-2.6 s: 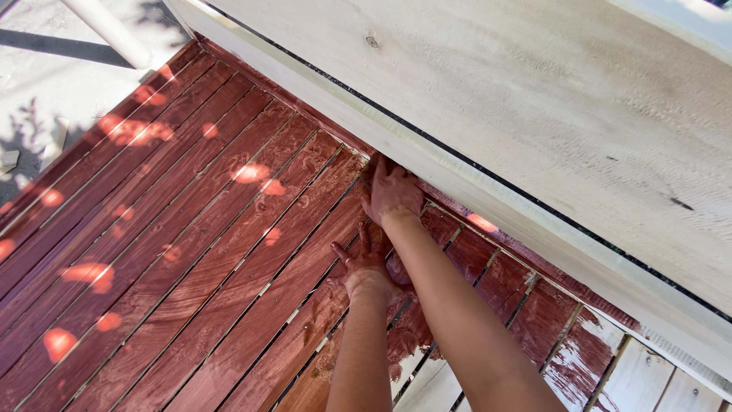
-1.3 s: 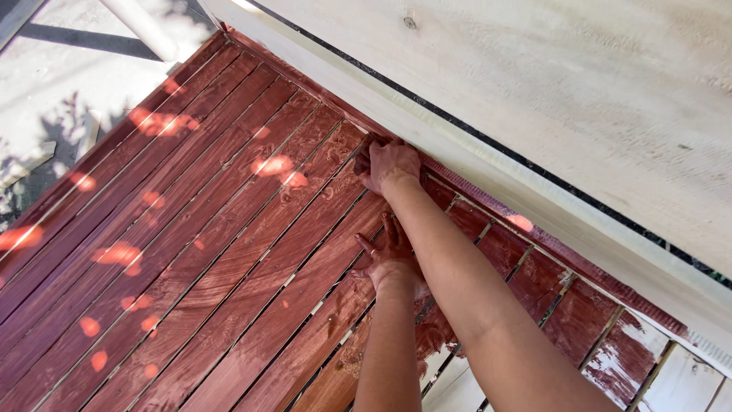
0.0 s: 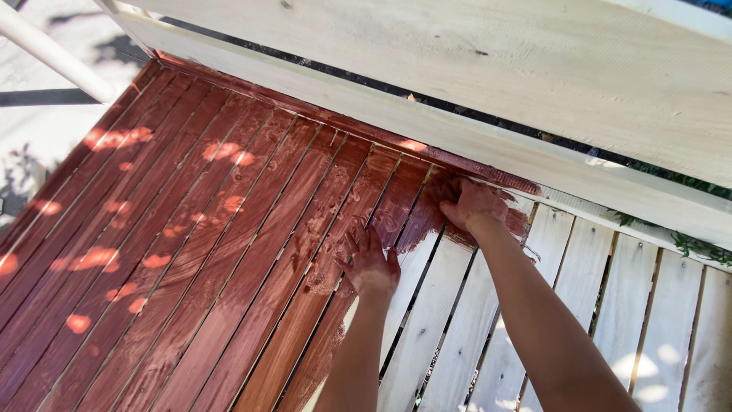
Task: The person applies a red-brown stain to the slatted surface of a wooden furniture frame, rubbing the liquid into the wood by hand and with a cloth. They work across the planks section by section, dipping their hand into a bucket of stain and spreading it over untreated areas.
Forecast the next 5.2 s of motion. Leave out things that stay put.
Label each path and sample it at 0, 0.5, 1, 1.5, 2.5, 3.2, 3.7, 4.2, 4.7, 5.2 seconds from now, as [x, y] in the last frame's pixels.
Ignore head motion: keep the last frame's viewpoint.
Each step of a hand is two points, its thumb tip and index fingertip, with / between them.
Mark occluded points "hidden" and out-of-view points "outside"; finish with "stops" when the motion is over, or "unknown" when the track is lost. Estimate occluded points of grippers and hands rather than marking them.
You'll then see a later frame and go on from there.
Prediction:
stain-soaked red-brown cloth: [450, 192] [401, 268] [440, 187] [410, 209] [329, 319] outside [295, 394] outside [367, 341] [364, 332]
left hand: [389, 251]/[369, 223] [374, 262]/[362, 233] [408, 273]/[369, 247] [368, 288]/[345, 257] [275, 389]/[260, 347] outside outside outside outside outside/[280, 408]
right hand: [442, 206]/[457, 182] [403, 299]/[403, 261] [427, 200]/[443, 176] [411, 219]/[418, 192] [335, 336]/[325, 294] outside/[273, 399] outside/[295, 370] outside [378, 355]/[359, 326] [378, 357]/[367, 320]

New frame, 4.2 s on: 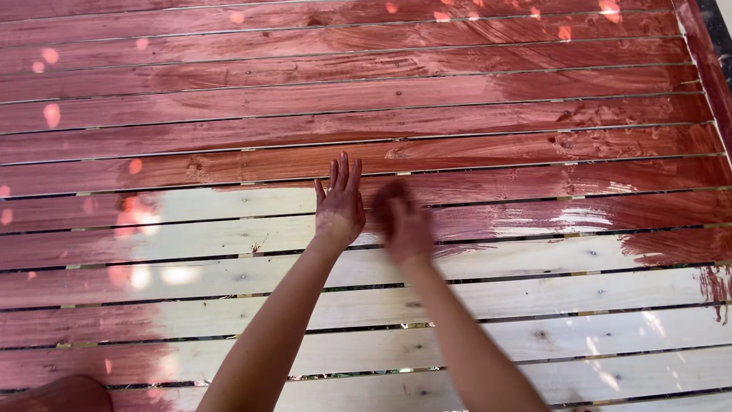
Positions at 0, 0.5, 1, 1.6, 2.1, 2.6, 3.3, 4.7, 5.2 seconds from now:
stain-soaked red-brown cloth: [389, 206] [506, 220] [501, 216] [472, 214] [505, 203] [518, 202] stops
left hand: [356, 197]/[357, 159] [379, 228]/[381, 195] [412, 215]/[414, 182] [426, 211]/[428, 183] [453, 177]/[467, 140] [431, 204]/[461, 168] [413, 189]/[441, 156] [404, 194]/[429, 159] [402, 194]/[420, 160]
right hand: [385, 233]/[394, 199] [501, 235]/[515, 207] [489, 238]/[513, 212] [458, 238]/[480, 209] [494, 220]/[513, 196] [509, 222]/[524, 197] [505, 226]/[524, 198] [505, 231]/[527, 196] [508, 225]/[527, 194]

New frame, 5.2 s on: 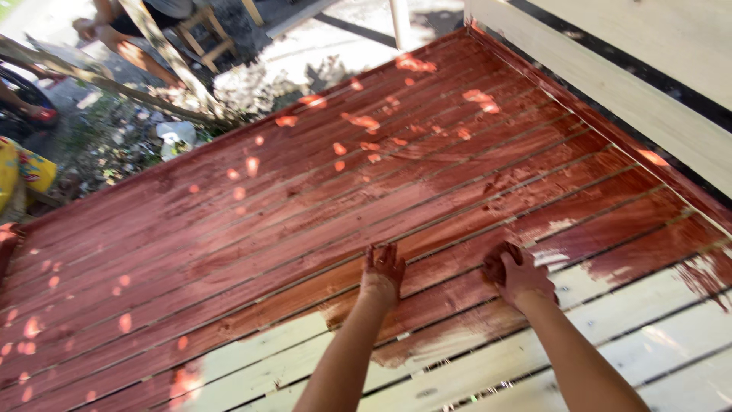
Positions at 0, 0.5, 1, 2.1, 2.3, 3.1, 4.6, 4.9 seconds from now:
stain-soaked red-brown cloth: [499, 264] [424, 299] [615, 242] [600, 220] [558, 233] [350, 331] [348, 303] [475, 274]
left hand: [395, 293]/[401, 259] [412, 305]/[401, 268] [462, 308]/[441, 244] [464, 310]/[432, 248] [463, 308]/[434, 246] [339, 362]/[322, 324] [300, 384]/[272, 369] [303, 390]/[273, 371]
right hand: [501, 288]/[505, 254] [430, 333]/[424, 297] [600, 249]/[627, 228] [586, 236]/[610, 217] [551, 253]/[570, 231] [368, 353]/[345, 337] [360, 323]/[349, 302] [472, 292]/[475, 266]

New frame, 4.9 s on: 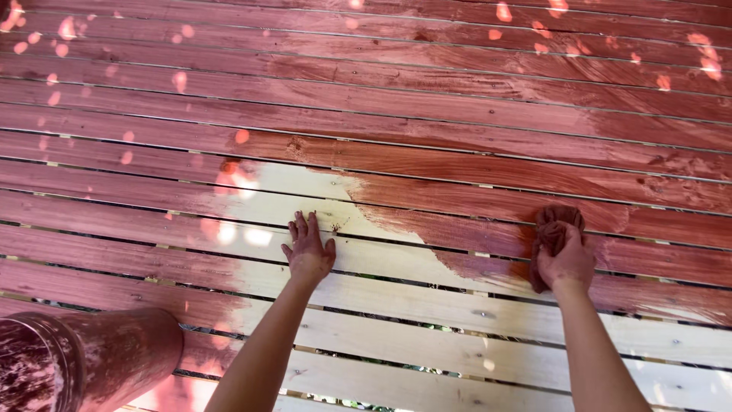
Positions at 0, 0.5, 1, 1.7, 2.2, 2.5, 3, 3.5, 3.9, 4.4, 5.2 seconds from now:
stain-soaked red-brown cloth: [555, 235] [348, 222] [461, 240] [460, 239] [461, 239] [463, 239] [421, 235] [302, 228] [332, 245] [200, 234] [387, 232]
left hand: [332, 243]/[310, 212] [311, 245]/[295, 214] [342, 262]/[341, 227] [336, 271]/[344, 233] [338, 269]/[345, 232] [337, 268]/[345, 232] [289, 250]/[268, 221] [267, 250]/[238, 230] [268, 252]/[253, 238] [245, 292]/[216, 280] [289, 254]/[262, 250]
right hand: [540, 248]/[559, 227] [349, 250]/[349, 218] [444, 265]/[461, 236] [443, 261]/[462, 238] [443, 262]/[463, 237] [446, 262]/[466, 236] [413, 261]/[421, 230] [320, 250]/[300, 224] [359, 251]/[329, 246] [228, 247]/[179, 217] [411, 229]/[378, 225]

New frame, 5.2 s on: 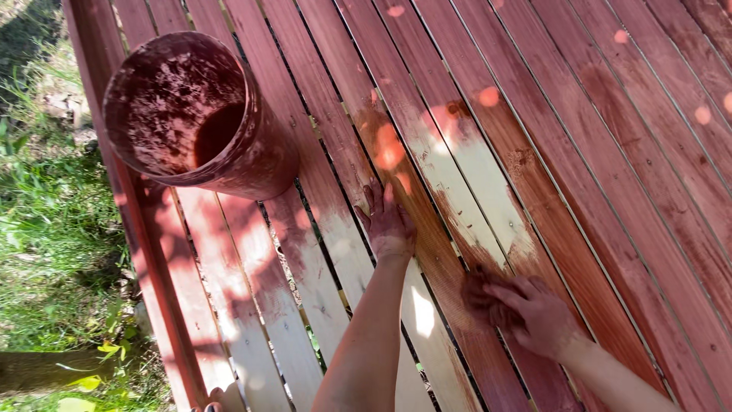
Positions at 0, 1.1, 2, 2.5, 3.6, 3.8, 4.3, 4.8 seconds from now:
stain-soaked red-brown cloth: [485, 296] [530, 298] [432, 102] [528, 264] [516, 206] [561, 265] [506, 128] [572, 217]
left hand: [398, 209]/[385, 182] [402, 207]/[382, 180] [435, 226]/[424, 194] [433, 219]/[425, 189] stops
right hand: [504, 318]/[487, 284] [541, 324]/[538, 288] [428, 122]/[439, 84] [528, 288]/[534, 251] [518, 234]/[525, 193] [562, 296]/[564, 253] [496, 144]/[519, 119] [559, 233]/[582, 206]

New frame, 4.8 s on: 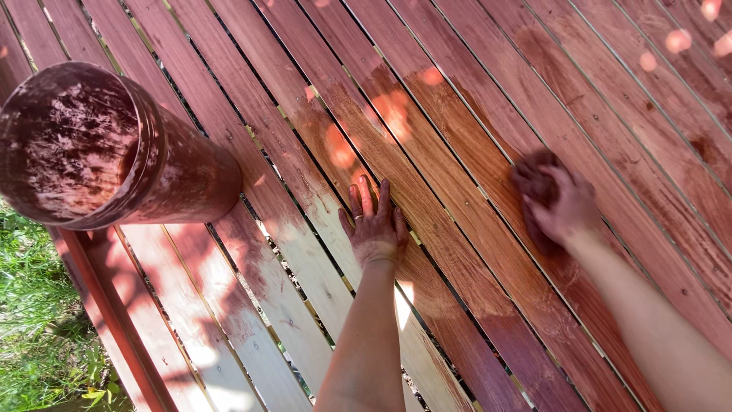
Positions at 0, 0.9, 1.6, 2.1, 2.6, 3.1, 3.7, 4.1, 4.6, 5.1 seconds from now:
stain-soaked red-brown cloth: [535, 183] [366, 93] [418, 240] [314, 145] [358, 242] [399, 192] [377, 199] [364, 186] [378, 174] [387, 178]
left hand: [398, 210]/[383, 180] [340, 216]/[318, 190] [324, 224]/[307, 199] [328, 242]/[307, 217] [321, 241]/[308, 209] [364, 178]/[363, 160] [351, 176]/[385, 161] [363, 177]/[365, 161] [360, 167]/[364, 158] [403, 158]/[388, 152]
right hand: [525, 200]/[543, 170] [377, 116]/[372, 83] [443, 256]/[416, 231] [336, 165]/[316, 134] [389, 248]/[361, 241] [395, 207]/[390, 183] [374, 157]/[363, 149] [385, 161]/[402, 143] [396, 140]/[422, 123] [427, 157]/[405, 162]

